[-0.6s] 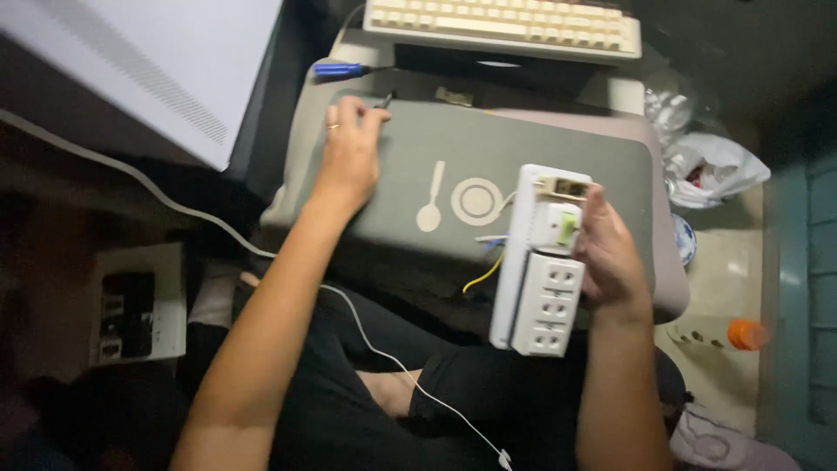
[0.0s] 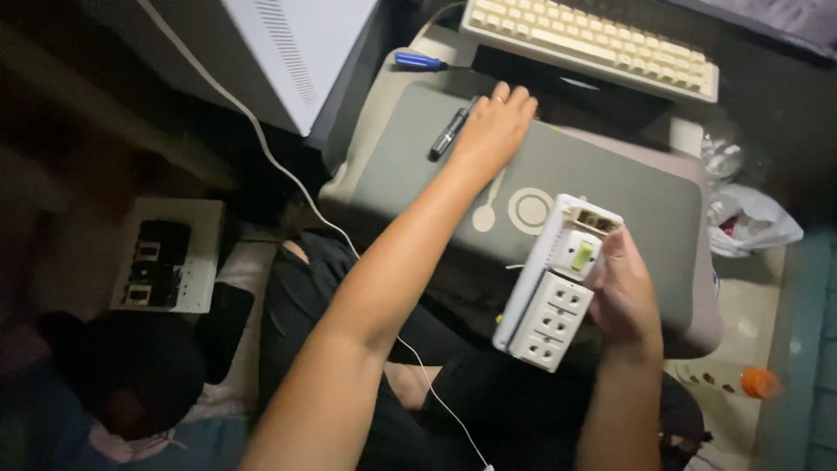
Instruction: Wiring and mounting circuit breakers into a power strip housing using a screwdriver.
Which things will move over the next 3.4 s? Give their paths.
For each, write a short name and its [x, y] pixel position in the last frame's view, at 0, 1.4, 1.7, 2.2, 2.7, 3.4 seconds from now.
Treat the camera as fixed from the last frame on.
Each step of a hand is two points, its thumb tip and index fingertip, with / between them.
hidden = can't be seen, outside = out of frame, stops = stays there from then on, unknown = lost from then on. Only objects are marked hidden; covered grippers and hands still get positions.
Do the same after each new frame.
white power strip with sockets and green switch: [557, 283] [526, 311] [528, 311] [520, 309] [525, 313] [589, 248]
small beige fuse cover: hidden [545, 227] [592, 252] [578, 252] [609, 220] [643, 186]
left hand: [526, 117]/[526, 114] [522, 229]/[532, 204] [560, 251]/[575, 251] [549, 255]/[553, 260] [556, 264]/[548, 271] [520, 290]/[529, 283]
right hand: [617, 232]/[590, 212] [541, 254]/[521, 232] [545, 252]/[522, 225] [530, 258]/[521, 225] [537, 251]/[528, 236] [661, 193]/[626, 184]

